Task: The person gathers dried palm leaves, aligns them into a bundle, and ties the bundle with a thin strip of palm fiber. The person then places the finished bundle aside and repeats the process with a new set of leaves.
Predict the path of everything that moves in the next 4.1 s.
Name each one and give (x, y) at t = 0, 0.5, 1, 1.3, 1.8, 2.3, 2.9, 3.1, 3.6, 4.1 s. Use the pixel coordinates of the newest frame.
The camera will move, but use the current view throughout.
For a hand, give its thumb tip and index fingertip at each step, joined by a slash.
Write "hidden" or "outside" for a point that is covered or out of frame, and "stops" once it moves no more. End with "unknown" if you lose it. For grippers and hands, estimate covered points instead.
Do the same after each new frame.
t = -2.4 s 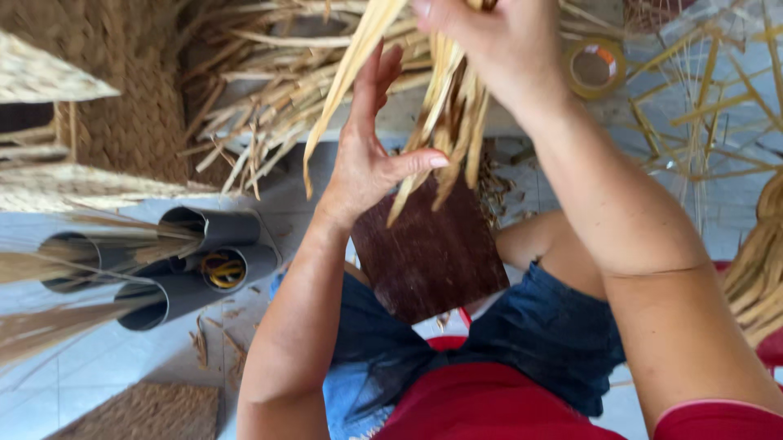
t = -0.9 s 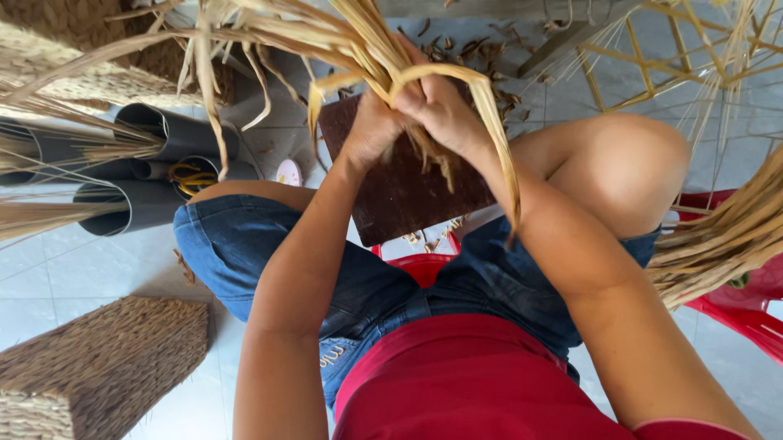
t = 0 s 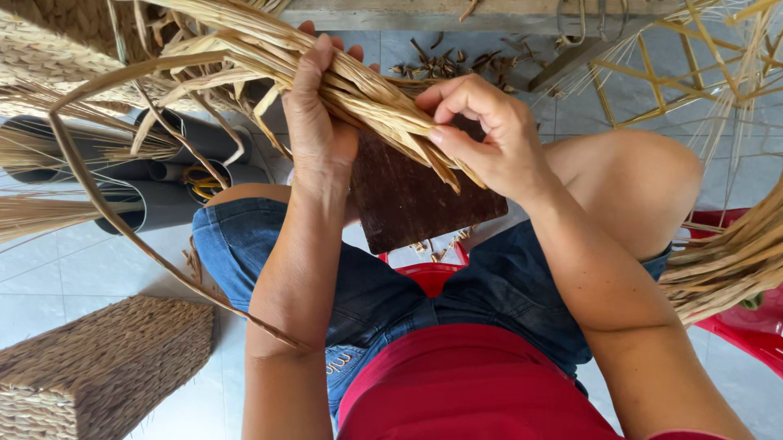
bundle of dried palm leaves: (312, 67) (256, 70) (266, 83) (271, 110) (363, 135) (409, 161) (407, 132) (401, 134) (399, 143) (391, 173)
left hand: (321, 50)/(310, 26) (257, 52)/(228, 16) (320, 85)/(302, 42) (142, 101)/(151, 75) (124, 184)/outside (452, 172)/(460, 118) (435, 165)/(443, 93) (421, 174)/(438, 108) (418, 167)/(428, 142) (429, 183)/(427, 147)
right hand: (430, 132)/(440, 122) (457, 139)/(473, 89) (398, 147)/(397, 71) (452, 136)/(432, 81) (470, 139)/(452, 106) (459, 165)/(427, 106) (450, 90)/(425, 15) (538, 65)/outside (428, 137)/(393, 16) (434, 135)/(413, 107)

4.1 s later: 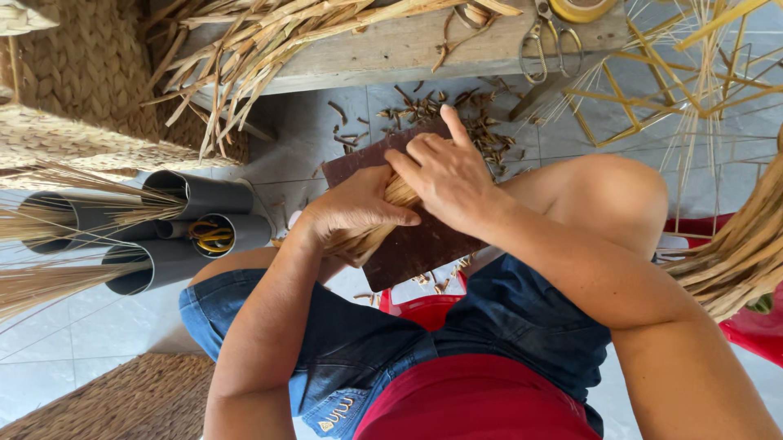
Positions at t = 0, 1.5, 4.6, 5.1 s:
bundle of dried palm leaves: (382, 214) (406, 190) (397, 198) (397, 198)
bundle of dried palm leaves: hidden (319, 9) (380, 28) (394, 89)
left hand: (417, 220)/(413, 187) (401, 202)/(397, 147) (422, 101)/outside (431, 136)/(428, 87)
right hand: (419, 175)/(397, 152) (433, 88)/(432, 25) outside (395, 125)/(421, 62)

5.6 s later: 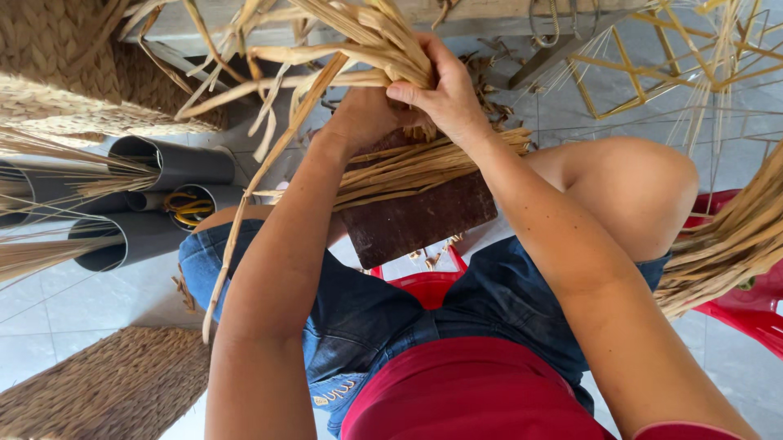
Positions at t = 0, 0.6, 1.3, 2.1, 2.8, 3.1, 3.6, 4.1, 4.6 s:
bundle of dried palm leaves: (385, 49) (382, 59) (371, 52) (271, 50) (243, 54) (231, 50) (288, 66) (333, 146) (389, 174)
left hand: (425, 119)/(421, 68) (411, 135)/(406, 94) (360, 10)/outside outside (128, 3)/outside outside (285, 28)/(273, 2) (153, 153)/(166, 139) (349, 251)/(361, 247)
right hand: (384, 88)/(397, 35) (395, 112)/(402, 57) (377, 106)/(377, 67) (412, 135)/(422, 136) (534, 101)/(498, 22) (452, 101)/outside (372, 139)/(377, 82) (490, 150)/(488, 120) (506, 165)/(477, 123)

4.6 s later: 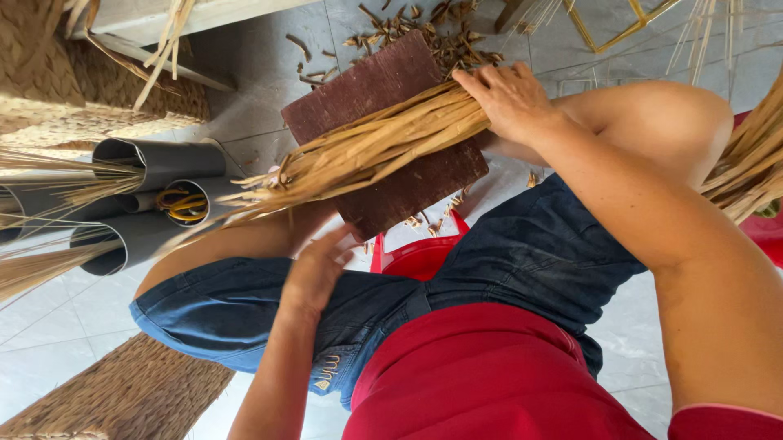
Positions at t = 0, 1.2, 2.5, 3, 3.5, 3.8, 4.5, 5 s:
bundle of dried palm leaves: (373, 143) (380, 131) (308, 125) (309, 124) (329, 123) (344, 122) (356, 134) (356, 134)
left hand: (338, 227)/(352, 221) (361, 170)/(350, 90) (384, 130)/(389, 83) (382, 131)/(389, 78) (381, 123)/(374, 61) (381, 121)/(377, 61) (348, 5)/outside outside
right hand: (494, 116)/(457, 74) (465, 152)/(436, 73) outside outside outside outside unknown

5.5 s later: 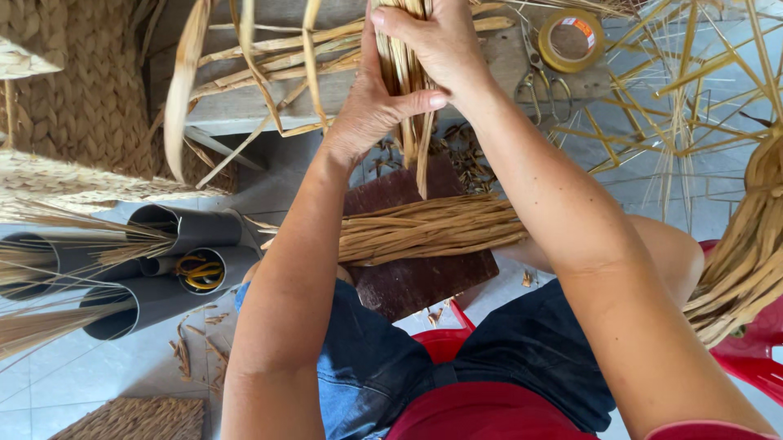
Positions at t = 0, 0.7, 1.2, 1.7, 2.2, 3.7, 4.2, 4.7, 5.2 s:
bundle of dried palm leaves: (404, 37) (372, 80) (353, 91) (364, 101) (350, 109) (359, 104) (322, 123) (352, 225) (405, 231)
left hand: (437, 104)/(386, 12) (408, 85)/(385, 52) (386, 104)/(355, 69) (414, 121)/(392, 89) (387, 116)/(379, 94) (421, 151)/(417, 129) (404, 172)/(397, 113) (176, 231)/(189, 229) (392, 305)/(377, 276)
right hand: (376, 20)/(382, 15) (510, 167)/(457, 151) (446, 222)/(457, 198) (450, 188)/(463, 172) (463, 207)/(467, 189) (468, 205)/(486, 135) (411, 211)/(422, 170) (503, 222)/(497, 206) (504, 233)/(495, 218)

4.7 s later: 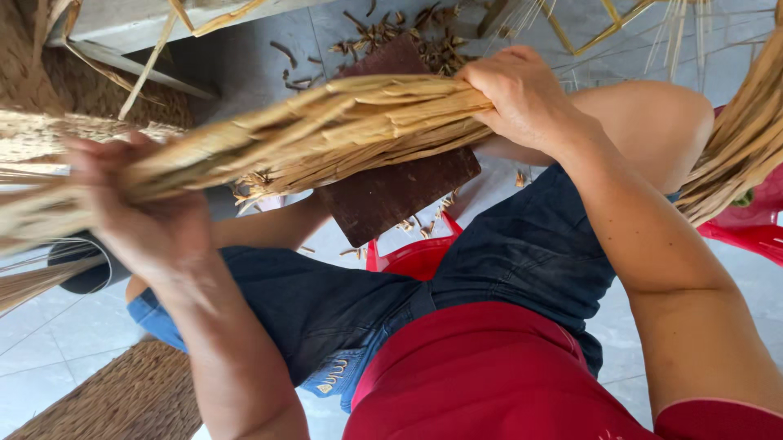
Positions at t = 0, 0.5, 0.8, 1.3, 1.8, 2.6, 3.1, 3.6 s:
bundle of dried palm leaves: (288, 132) (370, 140) (371, 137) (367, 150) (373, 144) (361, 139) stops
single bent palm leaf strip: hidden (199, 33) (199, 33) (199, 33) (199, 33) (194, 24) outside outside
left hand: (69, 162)/(87, 158) (363, 221)/(344, 192) (402, 181)/(392, 94) (385, 152)/(385, 116) (371, 163)/(368, 99) (321, 37)/outside (334, 55)/(317, 23) (329, 58)/(316, 20)
right hand: (472, 107)/(463, 88) (483, 127)/(471, 109) (481, 134)/(467, 98) (442, 173)/(421, 96) (445, 173)/(422, 105) outside outside outside

